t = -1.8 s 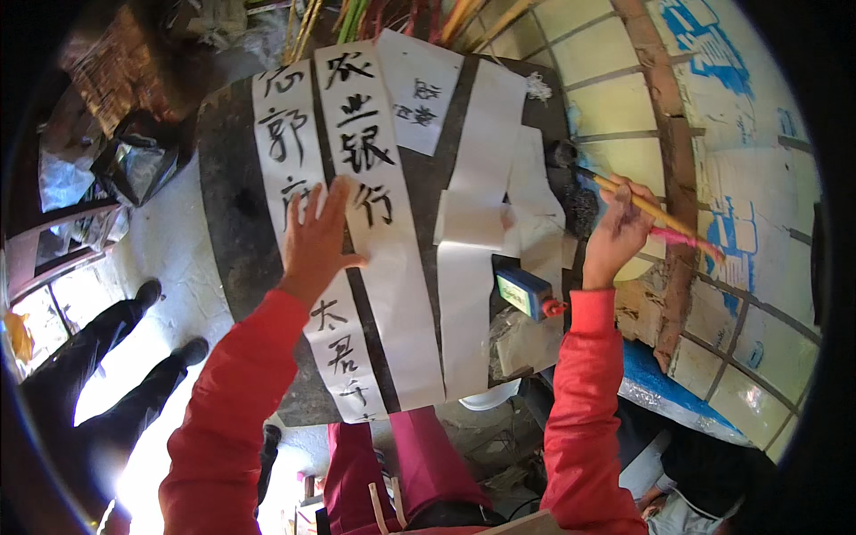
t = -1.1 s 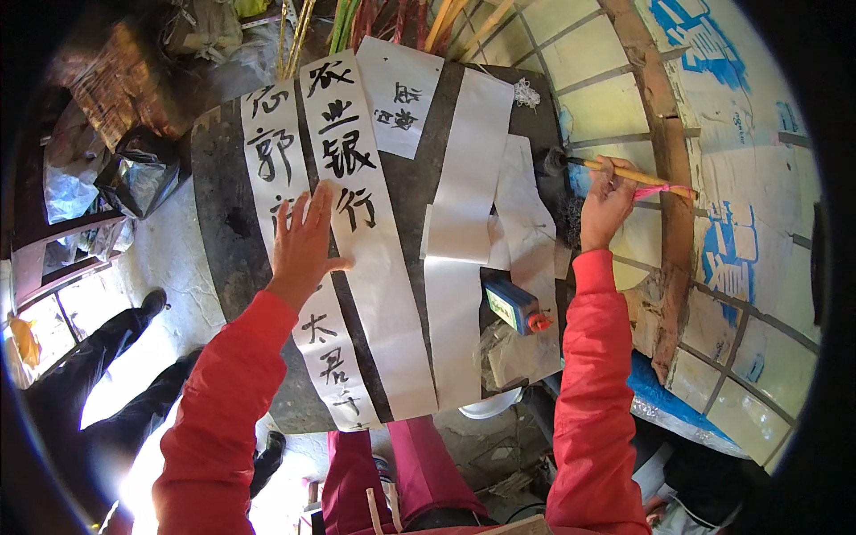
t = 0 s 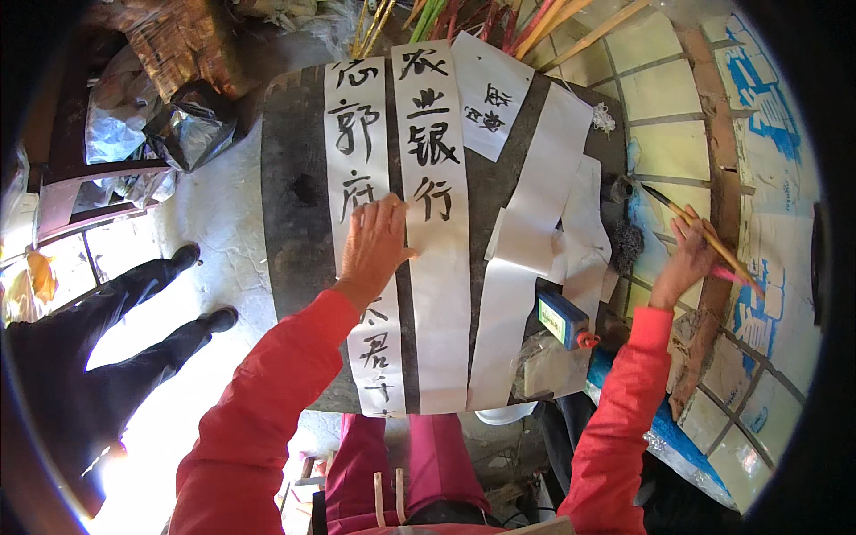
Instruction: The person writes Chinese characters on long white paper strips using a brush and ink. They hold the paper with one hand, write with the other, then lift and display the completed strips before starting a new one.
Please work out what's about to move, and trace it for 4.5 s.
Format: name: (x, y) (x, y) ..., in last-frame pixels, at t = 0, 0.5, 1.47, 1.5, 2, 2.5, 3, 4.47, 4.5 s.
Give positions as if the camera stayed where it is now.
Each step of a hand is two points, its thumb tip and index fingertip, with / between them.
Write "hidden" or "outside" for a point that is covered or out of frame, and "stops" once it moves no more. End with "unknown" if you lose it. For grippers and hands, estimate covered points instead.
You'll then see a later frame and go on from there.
wooden calligraphy brush with pink ribbon: (704, 235) (609, 290) (497, 283) (496, 282) (494, 278) (498, 281) (520, 275) (509, 311) (505, 311)
left hand: (414, 251)/(404, 205) (413, 276)/(413, 229) stops
right hand: (702, 220)/(698, 216) (595, 275)/(600, 264) (451, 264)/(459, 254) (451, 264)/(458, 254) (447, 263)/(455, 250) (451, 268)/(458, 255) (478, 267)/(483, 257) (470, 291)/(479, 282) (466, 292)/(475, 283)

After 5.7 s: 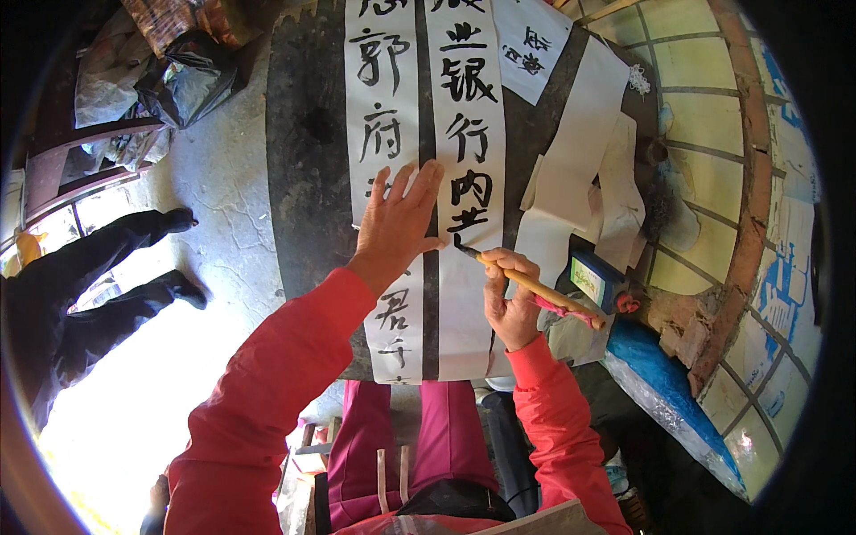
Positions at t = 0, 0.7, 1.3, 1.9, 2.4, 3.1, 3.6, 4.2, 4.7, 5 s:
wooden calligraphy brush with pink ribbon: (531, 285) (548, 280) (545, 288) (571, 308) (576, 278) (559, 270) (554, 273) (552, 290) (516, 317) (519, 321)
long white paper strip inscribed 农业银行: (469, 227) (469, 227) (469, 227) (469, 227) (470, 181) stops
left hand: (439, 245)/(438, 170) (440, 245)/(437, 169) (439, 245)/(437, 169) (439, 246)/(438, 163) (440, 217)/(444, 165) (445, 260)/(445, 204) (445, 258)/(444, 203) (448, 278)/(443, 209) (443, 287)/(442, 209) unknown
right hand: (488, 267)/(500, 257) (505, 261)/(518, 255) (501, 273)/(512, 268) (535, 290)/(548, 283) (533, 257)/(550, 251) (515, 244)/(530, 238) (517, 253)/(528, 248) (517, 274)/(529, 265) (482, 299)/(490, 296) (482, 299)/(493, 294)

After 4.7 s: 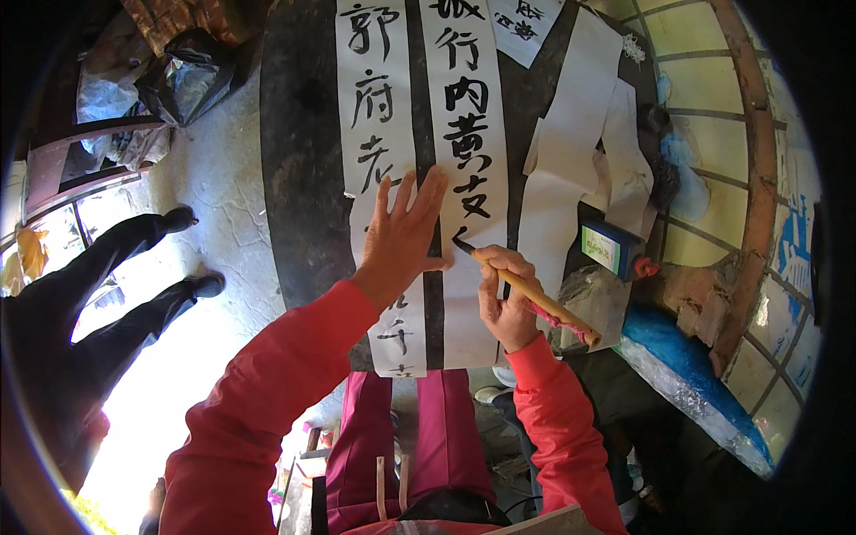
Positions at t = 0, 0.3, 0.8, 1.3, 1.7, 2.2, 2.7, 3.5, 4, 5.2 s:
wooden calligraphy brush with pink ribbon: (526, 288) (529, 292) (542, 299) (548, 284) (552, 290) (605, 292) (664, 303) (597, 275) (553, 247) (715, 144)
long white paper strip inscribed 农业银行: (468, 142) (468, 142) (468, 142) (468, 142) (468, 142) (467, 126) (467, 89) (457, 56) stops
right hand: (487, 270)/(496, 264) (488, 271)/(498, 262) (501, 279)/(510, 271) (509, 267)/(520, 258) (516, 270)/(525, 265) (561, 270)/(581, 265) (639, 277)/(656, 273) (545, 250)/(565, 244) (505, 225)/(517, 216) (695, 128)/(695, 128)

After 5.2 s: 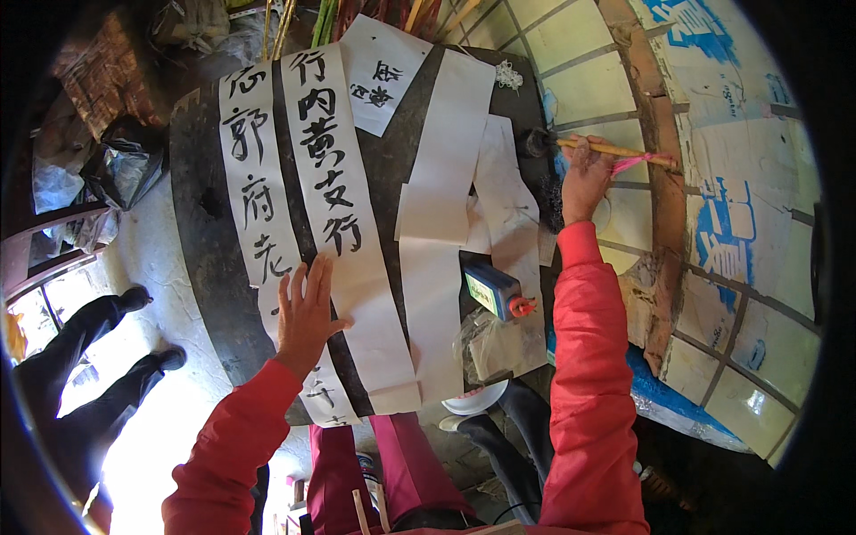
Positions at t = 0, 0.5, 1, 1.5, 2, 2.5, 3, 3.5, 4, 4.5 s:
wooden calligraphy brush with pink ribbon: (610, 150) (608, 146) (628, 160) (439, 328) (406, 314) (424, 305) (424, 303) (410, 313) (433, 309) (434, 306)
right hand: (584, 140)/(587, 140) (582, 138)/(585, 132) (618, 146)/(617, 146) (398, 310)/(405, 302) (372, 295)/(374, 289) (388, 288)/(394, 280) (386, 283)/(390, 276) (374, 302)/(376, 296) (393, 295)/(399, 287) (393, 293)/(399, 287)

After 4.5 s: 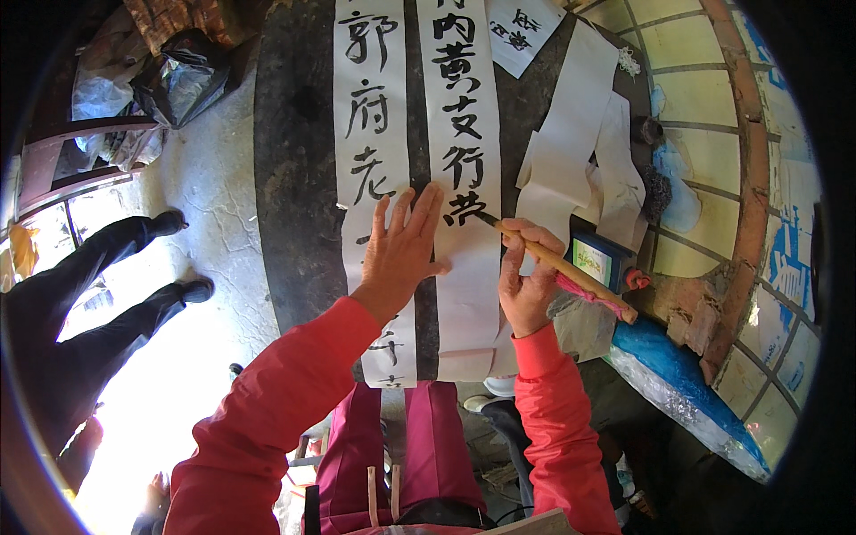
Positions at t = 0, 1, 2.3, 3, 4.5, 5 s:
wooden calligraphy brush with pink ribbon: (555, 262) (557, 271) (538, 301) (542, 305) (703, 307) (725, 164)
long white paper strip inscribed 农业银行: (456, 68) (456, 68) (456, 68) (456, 68) (459, 40) (472, 20)
left hand: (445, 270)/(437, 192) (445, 269)/(436, 192) (444, 289)/(442, 240) (443, 297)/(443, 239) (444, 282)/(437, 211) (434, 265)/(430, 179)
right hand: (510, 241)/(523, 234) (518, 251)/(532, 243) (501, 279)/(512, 274) (500, 282)/(509, 277) (696, 288)/(707, 281) (706, 150)/(708, 148)

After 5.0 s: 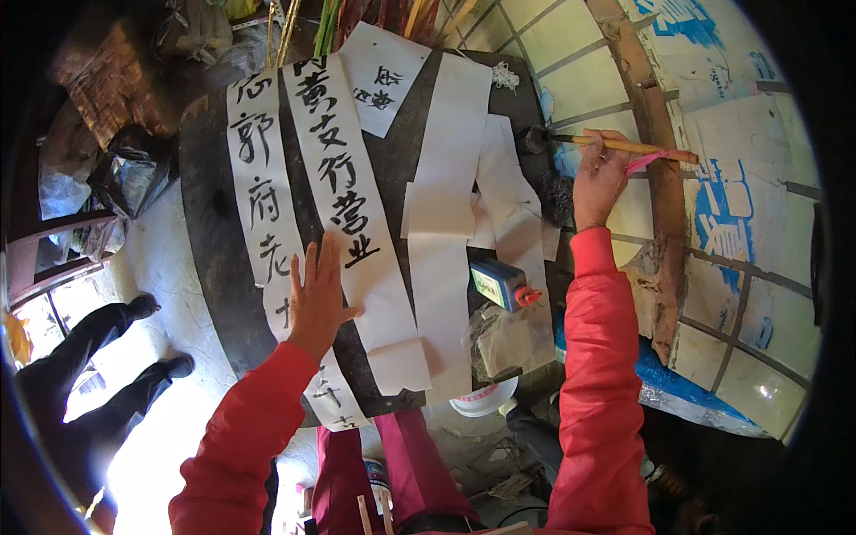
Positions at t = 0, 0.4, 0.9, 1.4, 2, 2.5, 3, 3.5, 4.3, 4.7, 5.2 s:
wooden calligraphy brush with pink ribbon: (621, 144) (606, 144) (619, 156) (619, 156) (615, 153) (620, 154) (642, 238) (451, 318) (432, 322) (455, 308) (453, 311)
right hand: (595, 138)/(598, 135) (579, 137)/(583, 133) (594, 144)/(600, 142) (594, 144)/(598, 145) (594, 145)/(596, 141) (597, 145)/(598, 141) (615, 225)/(609, 212) (410, 304)/(416, 292) (398, 309)/(399, 300) (417, 298)/(414, 291) (411, 304)/(417, 294)

